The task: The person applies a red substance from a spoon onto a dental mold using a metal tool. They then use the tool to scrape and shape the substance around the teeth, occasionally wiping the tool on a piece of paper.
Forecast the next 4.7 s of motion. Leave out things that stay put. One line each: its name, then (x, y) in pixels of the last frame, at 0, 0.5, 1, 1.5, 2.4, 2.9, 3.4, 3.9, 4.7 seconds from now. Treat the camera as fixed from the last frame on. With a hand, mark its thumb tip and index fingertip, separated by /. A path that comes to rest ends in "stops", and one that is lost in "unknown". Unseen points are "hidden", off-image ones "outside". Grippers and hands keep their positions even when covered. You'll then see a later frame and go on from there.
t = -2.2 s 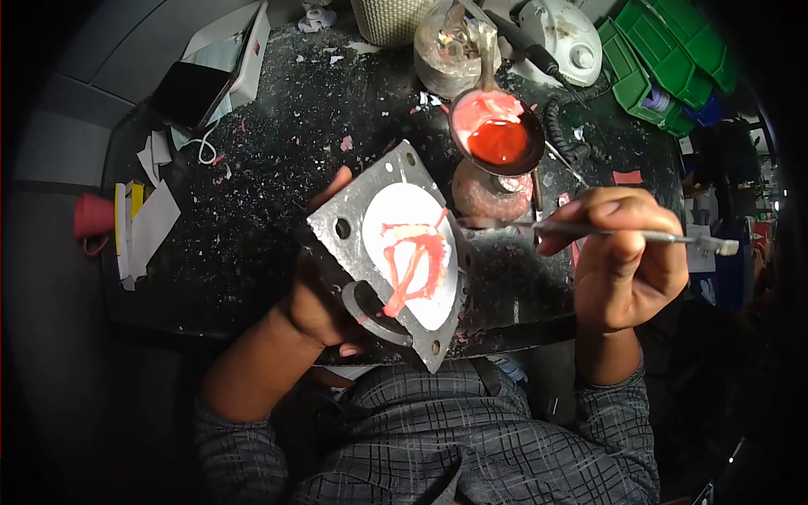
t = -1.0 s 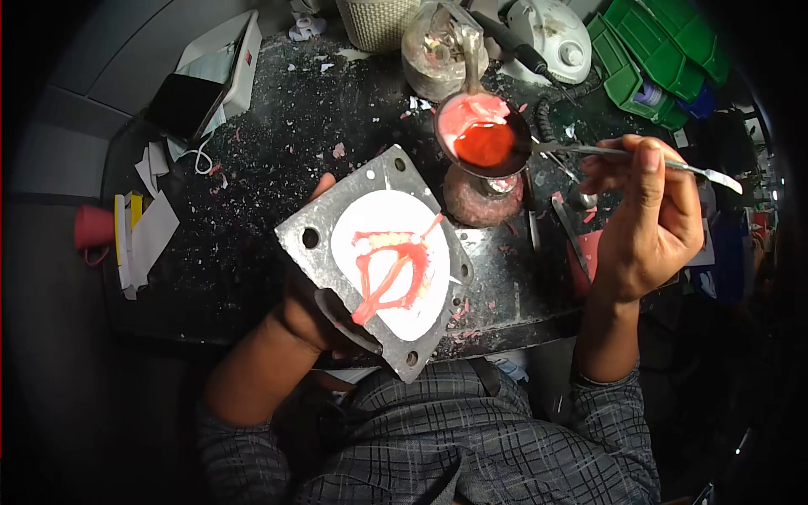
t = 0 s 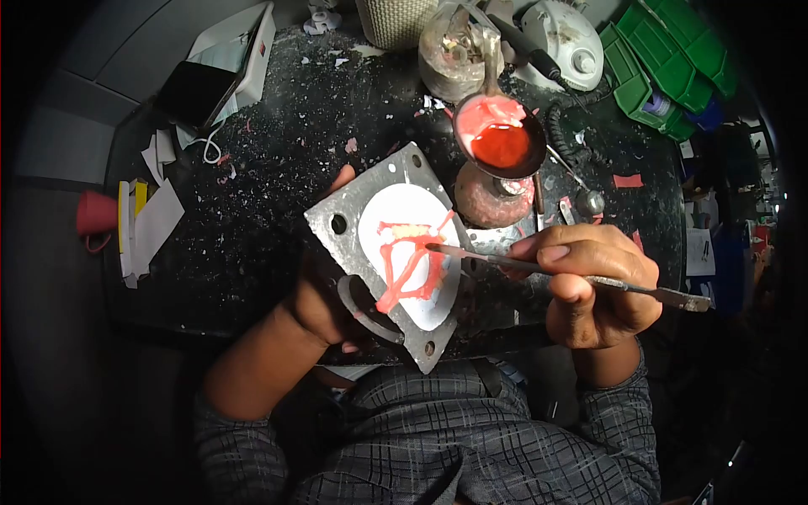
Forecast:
metal dental flask with wax denture mold: (394, 258) (397, 254) (398, 254) (398, 253) (396, 254) (395, 254) (395, 255) (365, 243) (378, 230)
metal wax knife: (568, 274) (565, 283) (567, 284) (574, 283) (582, 254) (578, 278) (613, 254) (655, 139) (646, 165)
left hand: (338, 175)/(423, 178) (335, 176)/(428, 179) (333, 174)/(430, 184) (333, 175)/(431, 184) (336, 172)/(432, 185) (334, 173)/(426, 182) (332, 173)/(426, 182) (333, 168)/(438, 198) (272, 164)/(418, 165)
right hand: (530, 278)/(545, 251) (516, 284)/(531, 261) (521, 280)/(535, 257) (537, 273)/(553, 250) (572, 248)/(579, 238) (524, 278)/(530, 252) (611, 253)/(596, 221) (678, 151)/(660, 121) (665, 158)/(652, 141)

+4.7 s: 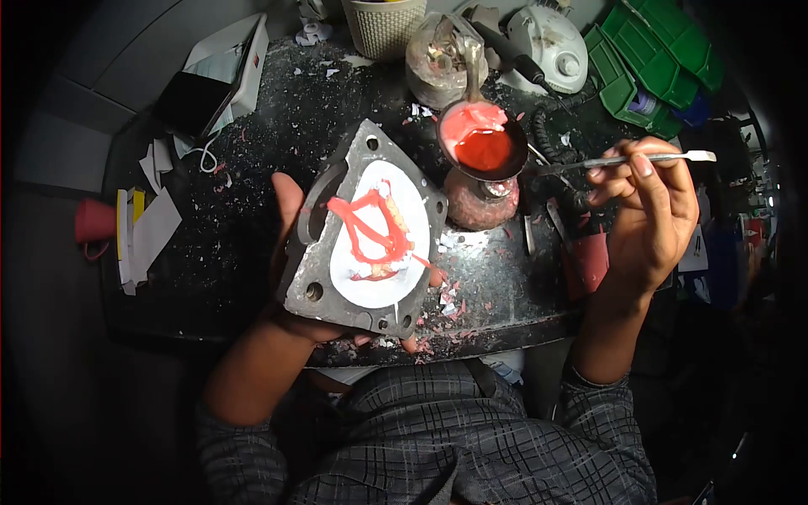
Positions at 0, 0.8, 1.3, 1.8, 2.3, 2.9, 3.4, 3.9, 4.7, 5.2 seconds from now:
metal dental flask with wax denture mold: (369, 234) (385, 247) (383, 246) (387, 249) (392, 252) (378, 271) (382, 273) (388, 276) (381, 261) (383, 264)
metal wax knife: (626, 160) (542, 292) (533, 296) (543, 282) (547, 273) (611, 166) (574, 227) (537, 245) (632, 161) (613, 165)
left hand: (267, 172)/(405, 170) (290, 181)/(417, 175) (288, 181)/(410, 172) (299, 183)/(422, 188) (294, 183)/(419, 187) (309, 172)/(444, 203) (310, 179)/(440, 206) (316, 180)/(448, 204) (308, 171)/(439, 192) (311, 175)/(440, 199)
right hand: (644, 153)/(631, 137) (508, 293)/(522, 270) (499, 294)/(510, 270) (504, 286)/(523, 259) (509, 277)/(537, 249) (616, 156)/(609, 160) (607, 216)/(591, 195) (545, 242)/(539, 227) (642, 160)/(642, 141) (622, 165)/(628, 150)

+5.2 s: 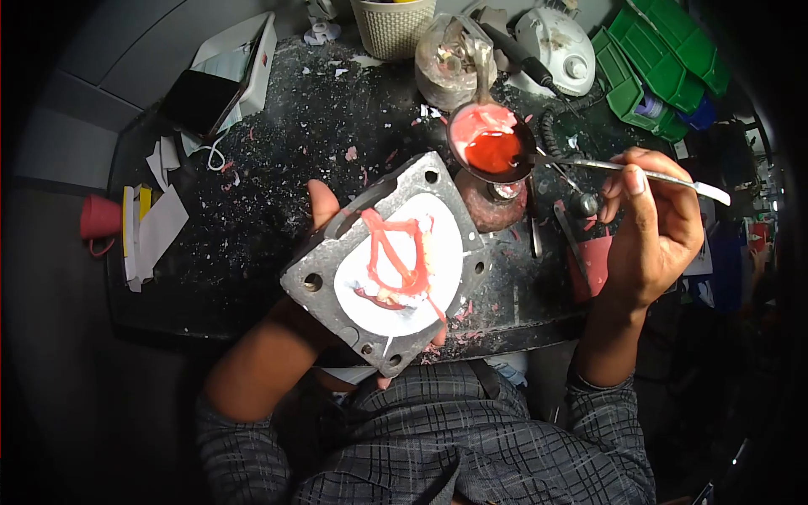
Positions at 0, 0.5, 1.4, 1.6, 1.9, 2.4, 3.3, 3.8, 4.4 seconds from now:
metal dental flask with wax denture mold: (391, 264) (392, 262) (397, 257) (398, 258) (398, 259) (398, 258) (380, 263) (349, 248) (317, 238)
metal wax knife: (621, 168) (611, 217) (539, 322) (534, 317) (534, 319) (534, 318) (615, 183) (625, 182) (630, 196)
left hand: (321, 175)/(450, 200) (320, 182)/(443, 206) (314, 184)/(445, 212) (316, 186)/(448, 215) (315, 187)/(449, 213) (310, 182)/(446, 210) (291, 178)/(448, 220) (207, 223)/(377, 173) (424, 346)/(288, 136)
right hand: (629, 168)/(635, 153) (648, 223)/(649, 196) (516, 350)/(542, 316) (505, 337)/(529, 309) (504, 339)/(528, 310) (506, 339)/(530, 309) (633, 173)/(627, 177) (642, 174)/(636, 176) (664, 183)/(661, 169)

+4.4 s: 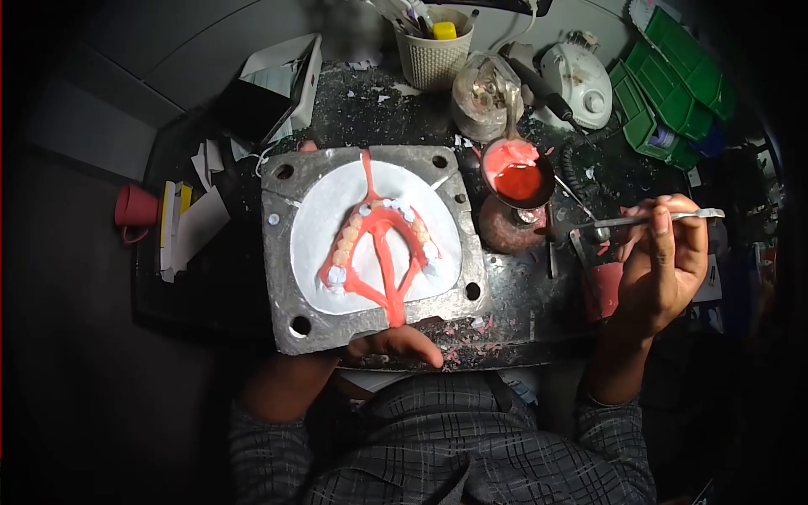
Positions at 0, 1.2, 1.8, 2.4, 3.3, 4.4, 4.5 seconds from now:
metal wax knife: (631, 221) (520, 306) (539, 307) (530, 303) (535, 298) (527, 307) (528, 301)
left hand: (452, 344)/(362, 157) (457, 332)/(362, 182) (455, 349)/(380, 195) (452, 367)/(366, 184) (437, 356)/(392, 206) (456, 347)/(386, 206) (456, 347)/(386, 209)
right hand: (661, 208)/(659, 196) (529, 345)/(545, 319) (543, 344)/(560, 316) (537, 338)/(553, 311) (542, 329)/(554, 304) (531, 338)/(547, 310) (529, 336)/(547, 310)

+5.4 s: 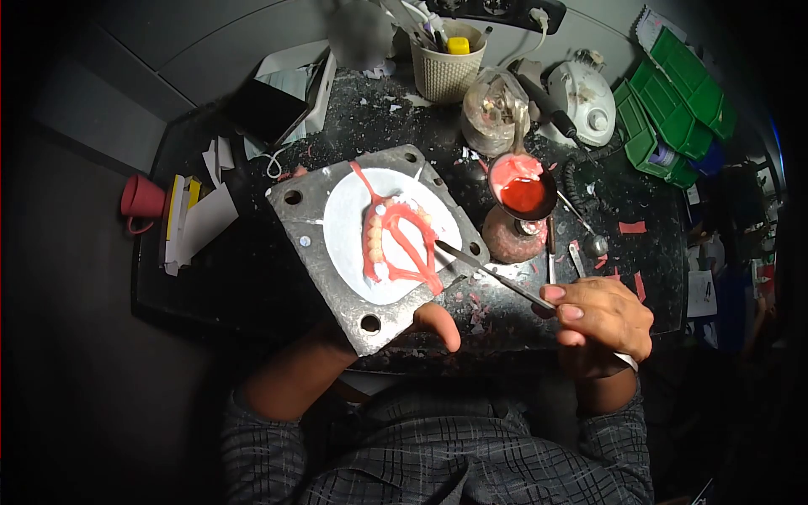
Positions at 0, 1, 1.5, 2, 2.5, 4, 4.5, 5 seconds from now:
metal dental flask with wax denture mold: (383, 244) (381, 242) (381, 274) (383, 243) hidden hidden hidden (343, 224)
metal wax knife: (537, 300) (606, 283) (629, 243) (622, 294) (542, 323) (506, 322) (508, 324) (623, 261)
left hand: (448, 365)/(395, 231) (441, 389)/(355, 190) (336, 413)/(316, 156) (397, 455)/(402, 212) unknown
right hand: (539, 329)/(554, 306) (653, 311)/(631, 280) (647, 235)/(631, 229) (650, 333)/(638, 289) (521, 344)/(538, 313) (502, 353)/(516, 328) (504, 359)/(520, 331) (641, 254)/(627, 249)

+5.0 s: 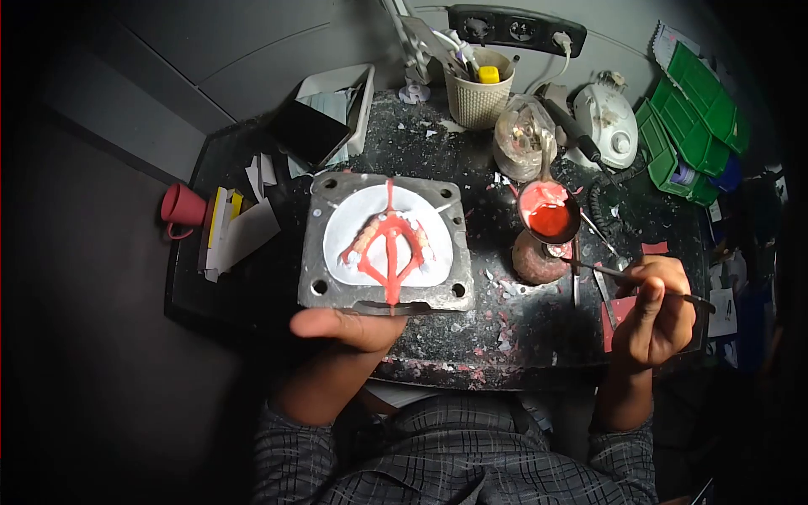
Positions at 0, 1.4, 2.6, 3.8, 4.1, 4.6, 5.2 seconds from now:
metal dental flask with wax denture mold: (386, 244) (419, 263) (436, 273) (440, 274) (438, 274) (436, 268) (435, 264)
metal wax knife: (638, 280) (639, 251) (537, 341) (543, 341) (616, 290) (644, 258) (640, 259)
left hand: (279, 331)/(343, 187) (304, 245)/(392, 205) (313, 251)/(425, 217) (313, 251)/(426, 216) (317, 239)/(428, 215) (350, 228)/(432, 204) (339, 216)/(436, 210)
right hand: (654, 273)/(642, 269) (655, 249)/(643, 240) (566, 378)/(544, 340) (550, 365)/(547, 337) (656, 310)/(628, 285) (664, 258)/(643, 244) (662, 258)/(645, 244)

